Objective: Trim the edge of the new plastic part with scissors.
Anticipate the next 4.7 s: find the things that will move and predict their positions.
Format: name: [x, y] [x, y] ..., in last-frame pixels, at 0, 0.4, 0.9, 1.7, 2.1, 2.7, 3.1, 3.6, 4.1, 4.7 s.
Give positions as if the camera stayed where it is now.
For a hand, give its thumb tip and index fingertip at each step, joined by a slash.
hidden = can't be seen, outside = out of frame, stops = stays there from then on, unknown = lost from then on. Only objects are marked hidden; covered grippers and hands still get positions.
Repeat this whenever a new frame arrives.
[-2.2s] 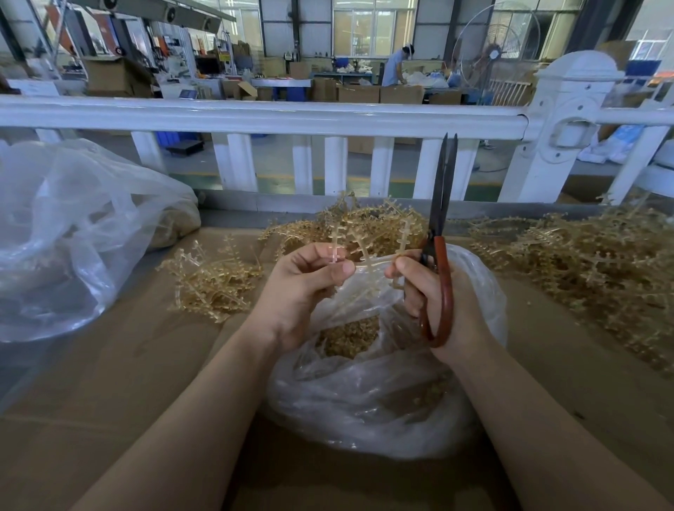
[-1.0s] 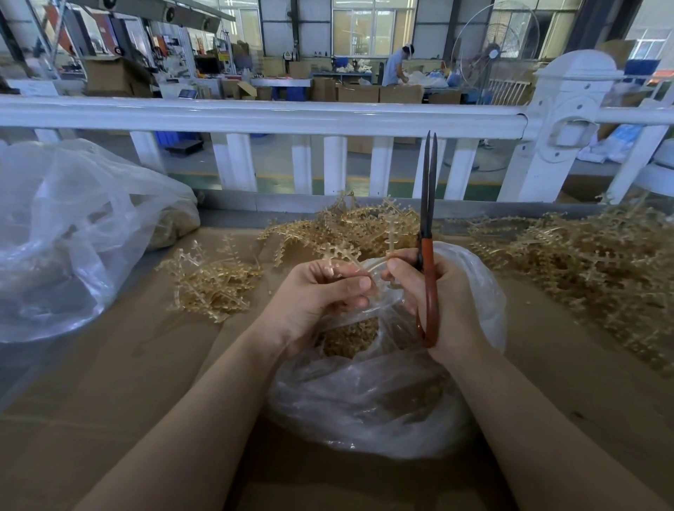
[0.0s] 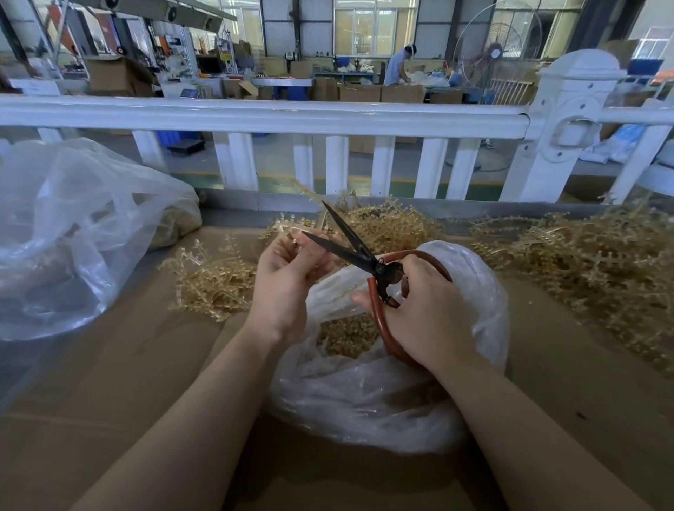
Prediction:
gold plastic sprig: [309, 227] [311, 229] [315, 233] [313, 233] [318, 233] [326, 236] [332, 239] [336, 242] [339, 243] [342, 248]
left hand: [322, 243]/[327, 243] [335, 248]/[337, 246] [335, 252]/[335, 250] [333, 253]/[329, 260] [332, 251]/[331, 252] [335, 255]/[331, 254] [335, 256]/[338, 252] [342, 260]/[339, 257] [345, 263]/[341, 260] [339, 254]/[344, 250]

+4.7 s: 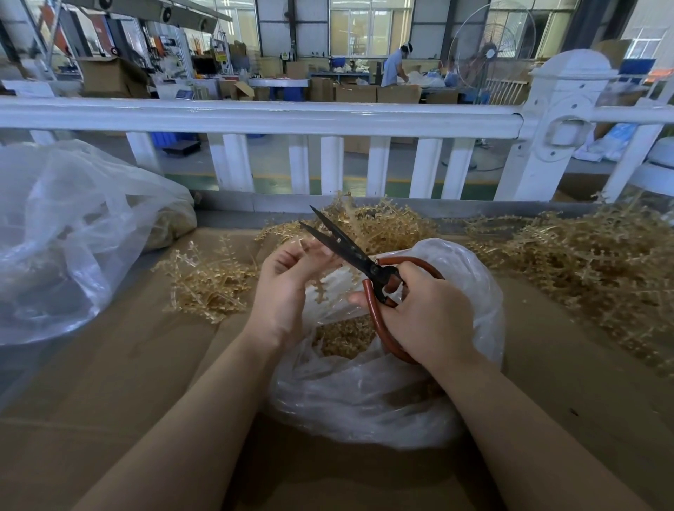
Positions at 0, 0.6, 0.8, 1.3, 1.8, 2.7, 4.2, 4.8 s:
red-handled scissors: [379, 275] [380, 274] [381, 273] [380, 275] [381, 276] [384, 271] [440, 241] [406, 251]
gold plastic sprig: [337, 249] [340, 246] [345, 250] [346, 255] [346, 257] [349, 256] [370, 257] [319, 253]
left hand: [334, 254]/[340, 250] [328, 249]/[334, 244] [331, 254]/[340, 248] [331, 251]/[336, 244] [324, 250]/[336, 245] [331, 245]/[338, 244] [364, 302]/[365, 281] [336, 258]/[336, 252]
right hand: [354, 289]/[389, 292] [356, 289]/[391, 292] [352, 290]/[389, 288] [353, 290]/[386, 287] [352, 293]/[381, 279] [354, 288]/[380, 284] [395, 260]/[414, 262] [382, 265]/[390, 264]

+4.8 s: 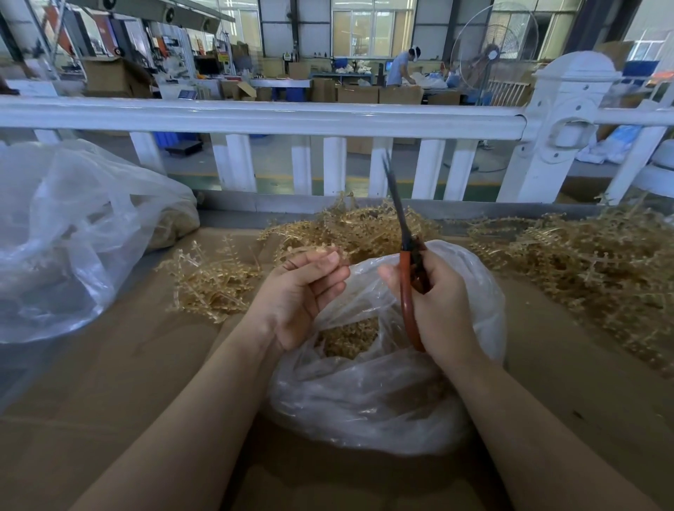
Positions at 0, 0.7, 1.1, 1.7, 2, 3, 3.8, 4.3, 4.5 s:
red-handled scissors: [409, 253] [381, 275] [378, 279] stops
gold plastic sprig: [321, 254] [308, 238] [304, 237] [303, 237] [303, 237] [303, 237] [310, 238] stops
left hand: [339, 259]/[339, 253] [328, 256]/[334, 256] [328, 255]/[331, 256] [324, 257]/[321, 260] [323, 256]/[318, 259] [324, 258]/[318, 259] [327, 266]/[333, 255] stops
right hand: [385, 266]/[392, 265] [353, 295]/[388, 285] [349, 298]/[381, 289] [351, 299]/[380, 294] [349, 299]/[386, 298] [348, 301]/[393, 307] [351, 299]/[386, 294] [350, 300]/[397, 304] [351, 302]/[400, 306]

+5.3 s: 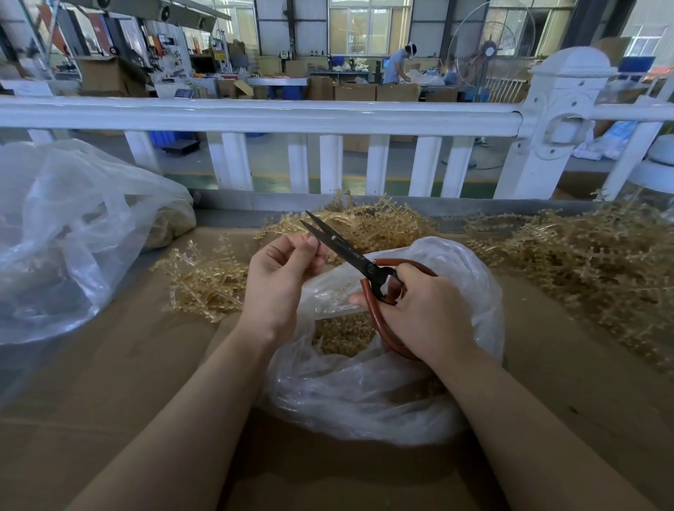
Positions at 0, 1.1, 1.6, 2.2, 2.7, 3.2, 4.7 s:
gold plastic sprig: [321, 236] [324, 235] [323, 236] [351, 262] [343, 252] [336, 251] [344, 254]
left hand: [313, 242]/[320, 253] [317, 245]/[322, 250] [314, 244]/[323, 247] [350, 271]/[356, 277] [344, 260]/[343, 261] [326, 252]/[331, 254] [325, 251]/[333, 253]
right hand: [352, 295]/[393, 301] [353, 294]/[391, 302] [351, 292]/[404, 301] [357, 281]/[365, 288] [367, 277]/[369, 274] [348, 295]/[375, 277] [350, 290]/[383, 289]

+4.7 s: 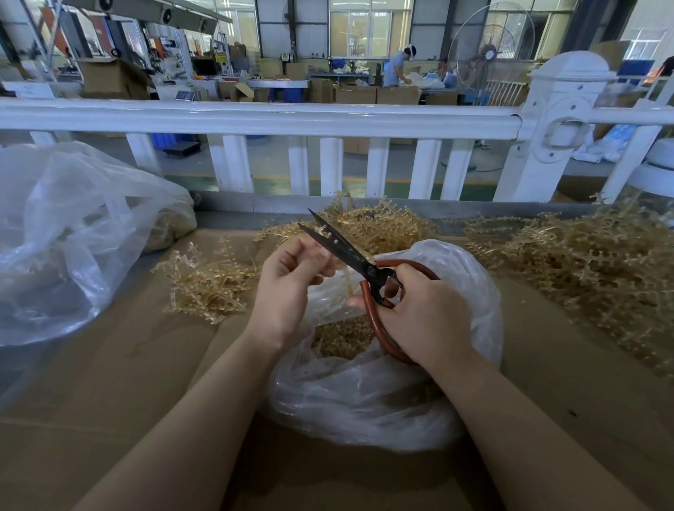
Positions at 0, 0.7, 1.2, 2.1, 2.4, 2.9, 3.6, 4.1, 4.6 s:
red-handled scissors: [376, 276] [377, 276] [376, 276] [378, 277] [378, 277] [378, 276] [401, 262] stops
gold plastic sprig: [343, 257] [345, 258] [340, 259] [345, 264] [345, 263] [345, 265] [268, 232] [210, 261] [210, 272]
left hand: [325, 254]/[332, 256] [330, 253]/[337, 257] [320, 245]/[328, 247] [331, 252]/[340, 248] [331, 252]/[339, 249] [329, 251]/[337, 247] [236, 229]/[241, 223] [169, 257]/[164, 262] [330, 286]/[327, 244]
right hand: [349, 293]/[382, 291] [355, 291]/[380, 282] [355, 292]/[381, 291] [352, 296]/[373, 277] [354, 294]/[376, 282] [353, 292]/[384, 292] [372, 276]/[399, 281] [376, 276]/[401, 280] [379, 273]/[399, 276]

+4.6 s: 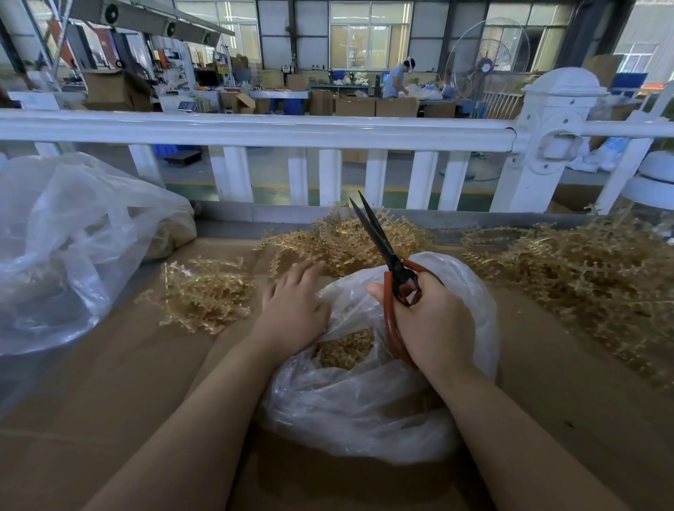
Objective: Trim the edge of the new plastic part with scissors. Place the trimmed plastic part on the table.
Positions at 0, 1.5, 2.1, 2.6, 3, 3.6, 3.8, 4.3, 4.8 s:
red-handled scissors: [398, 271] [393, 267] [425, 255] [390, 270] [417, 259] [410, 260] [405, 260] [419, 255] [419, 255]
gold plastic sprig: hidden [369, 255] [390, 258] [358, 274] [359, 272] [357, 274] [346, 268] [337, 263] [338, 264]
left hand: [324, 297]/[322, 255] [359, 260]/[362, 258] [393, 285]/[363, 301] [350, 271]/[358, 265] [347, 271]/[358, 265] [377, 297]/[365, 280] [368, 279]/[338, 296] [358, 274]/[348, 285] [361, 277]/[352, 266]
right hand: [371, 284]/[392, 287] [374, 279]/[381, 296] [389, 275]/[389, 274] [366, 294]/[371, 289] [383, 282]/[386, 280] [373, 285]/[380, 271] [364, 286]/[375, 263] [384, 276]/[387, 274] [384, 273]/[388, 276]

